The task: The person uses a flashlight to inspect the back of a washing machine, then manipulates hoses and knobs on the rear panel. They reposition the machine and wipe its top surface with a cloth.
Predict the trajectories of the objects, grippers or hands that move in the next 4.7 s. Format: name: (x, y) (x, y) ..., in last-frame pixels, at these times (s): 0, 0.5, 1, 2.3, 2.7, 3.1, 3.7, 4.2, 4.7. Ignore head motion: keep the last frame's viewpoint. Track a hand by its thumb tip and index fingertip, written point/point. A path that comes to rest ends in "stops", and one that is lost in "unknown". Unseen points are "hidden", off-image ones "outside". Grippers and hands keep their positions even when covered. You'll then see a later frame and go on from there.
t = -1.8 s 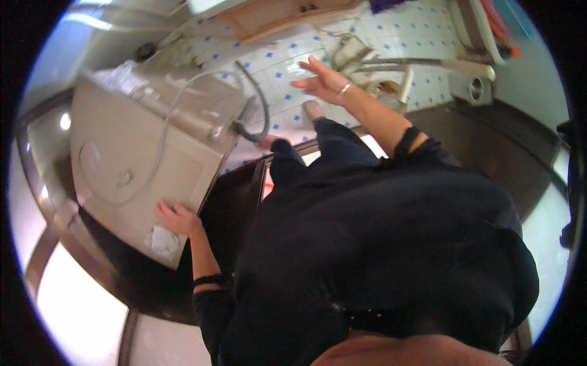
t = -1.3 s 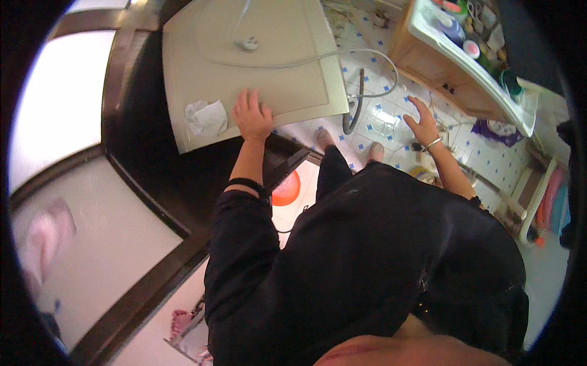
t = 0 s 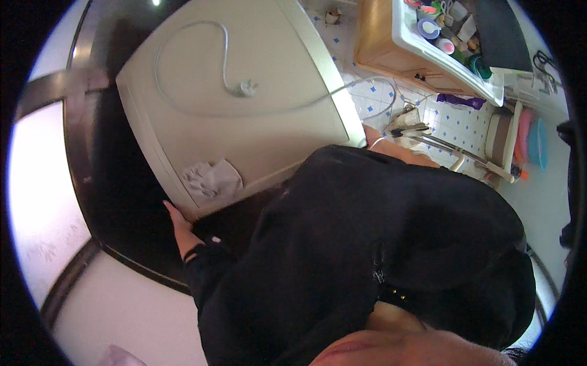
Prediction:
beige washing machine: (240, 108) (230, 90) (231, 90) (247, 68) (249, 64) (248, 71) (241, 85) (238, 83) (242, 79)
left hand: (166, 199)/(180, 198) (174, 191)/(187, 192) (184, 193)/(196, 194) (135, 57)/(132, 66) (135, 57)/(131, 65) (131, 64)/(130, 69) (176, 179)/(187, 182) (188, 191)/(201, 201) (192, 191)/(197, 199)
right hand: (350, 125)/(342, 127) (350, 144)/(351, 139) (356, 136)/(356, 133) (393, 98)/(394, 102) (397, 93)/(390, 96) (392, 110)/(397, 114) (374, 99)/(378, 104) (376, 104)/(382, 106) (387, 92)/(392, 92)

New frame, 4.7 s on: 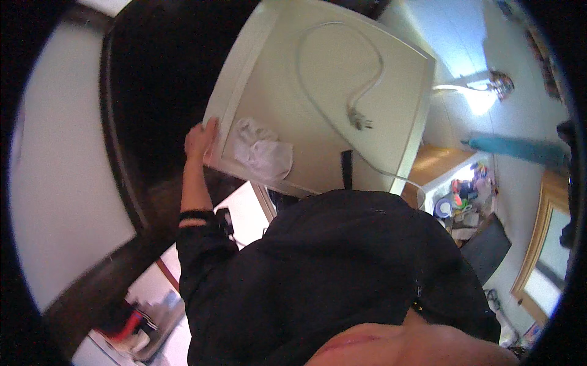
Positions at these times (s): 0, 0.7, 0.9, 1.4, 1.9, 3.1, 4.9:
beige washing machine: (326, 102) (314, 106) (315, 102) (326, 99) (322, 87) (338, 92) (353, 105)
left hand: (213, 120)/(205, 127) (207, 146)/(203, 142) (209, 148)/(203, 143) (201, 141)/(194, 137) outside outside (405, 151)/(401, 142)
right hand: (384, 214)/(385, 217) (419, 207)/(419, 214) (447, 92)/(443, 101) (437, 64)/(454, 71) (429, 66)/(436, 81) (437, 78)/(446, 81) (425, 207)/(427, 208)

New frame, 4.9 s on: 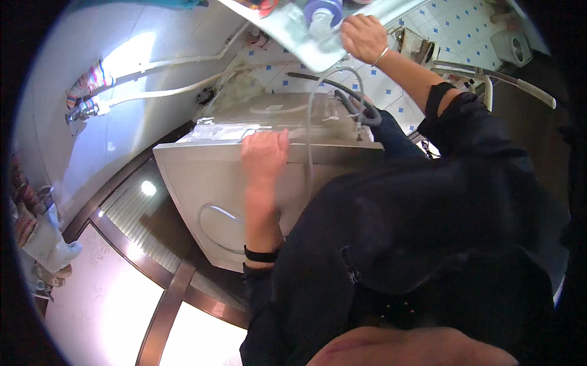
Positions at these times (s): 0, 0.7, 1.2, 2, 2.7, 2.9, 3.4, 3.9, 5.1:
beige washing machine: (266, 165) (266, 165) (266, 165) (266, 165) (257, 159) (254, 159) (258, 153) (229, 219) (326, 261)
left hand: (280, 134)/(272, 142) (271, 140)/(265, 144) (190, 135)/(189, 142) (211, 130)/(210, 135) (210, 137)/(207, 147) (209, 140)/(207, 149) (215, 130)/(212, 138) (215, 167)/(199, 159) (332, 279)/(326, 276)
right hand: (344, 34)/(346, 30) (344, 33)/(345, 29) (322, 45)/(322, 40) (264, 38)/(259, 29) (274, 26)/(258, 11) (274, 26)/(254, 11) (281, 32)/(257, 15) (288, 38)/(265, 28) (342, 144)/(329, 114)

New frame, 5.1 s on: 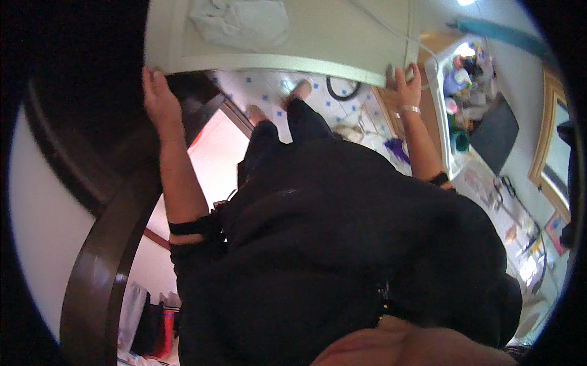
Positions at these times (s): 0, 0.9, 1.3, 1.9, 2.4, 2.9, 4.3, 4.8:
beige washing machine: (289, 32) (290, 39) (292, 34) (279, 37) (285, 10) outside outside outside
left hand: (157, 73)/(148, 68) (178, 70)/(151, 68) (174, 66)/(148, 68) (175, 66)/(150, 65) (148, 52)/(147, 59) (140, 52)/(150, 64) (164, 54)/(173, 59) (162, 54)/(153, 64)
right hand: (395, 71)/(412, 66) (403, 60)/(420, 63) (402, 59)/(420, 62) (401, 58)/(419, 60) (394, 58)/(412, 59) (386, 56)/(390, 66) (399, 76)/(402, 86) (403, 67)/(407, 76)

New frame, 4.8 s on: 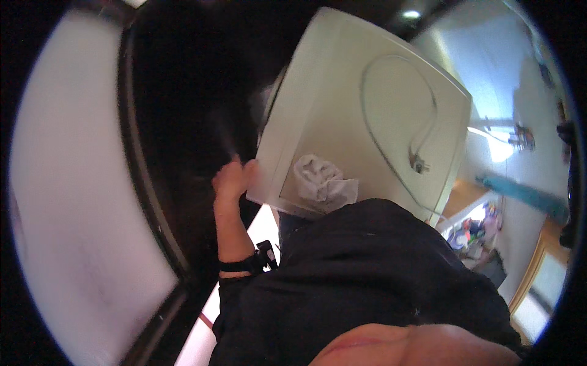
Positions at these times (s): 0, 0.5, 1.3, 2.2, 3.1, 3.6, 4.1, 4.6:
beige washing machine: (365, 119) (367, 128) (378, 123) (362, 118) (345, 127) stops
white cloth: (324, 182) (324, 182) (324, 182) (324, 182) (324, 182) (324, 182) (324, 182) (323, 142)
left hand: (251, 158)/(238, 157) (345, 21)/(341, 12) (344, 5)/(336, 4) (336, 2)/(324, 2) (281, 21)/(271, 24) outside/(311, 4) (296, 202)/(295, 179) (325, 142)/(316, 135)
right hand: (423, 217)/(424, 222) (423, 219)/(423, 231) (427, 220)/(427, 231) (422, 220)/(425, 228) (414, 227)/(421, 230) (419, 213)/(418, 222) (420, 208)/(418, 213) (420, 205)/(419, 211)

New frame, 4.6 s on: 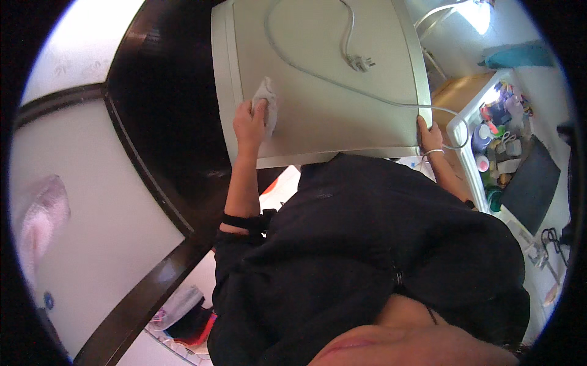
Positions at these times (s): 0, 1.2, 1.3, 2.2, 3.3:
beige washing machine: (323, 75) (323, 75) (332, 67) (330, 73) (304, 59)
white cloth: (265, 106) (233, 23) (238, 24) (226, 29) (234, 73)
left hand: (265, 106)/(258, 104) (216, 1)/(213, 1) outside/(223, 3) (222, 1)/(218, 8) (236, 57)/(228, 45)
right hand: (418, 117)/(426, 125) (424, 129)/(435, 132) (424, 129)/(437, 133) (421, 137)/(433, 140) (426, 119)/(429, 123)

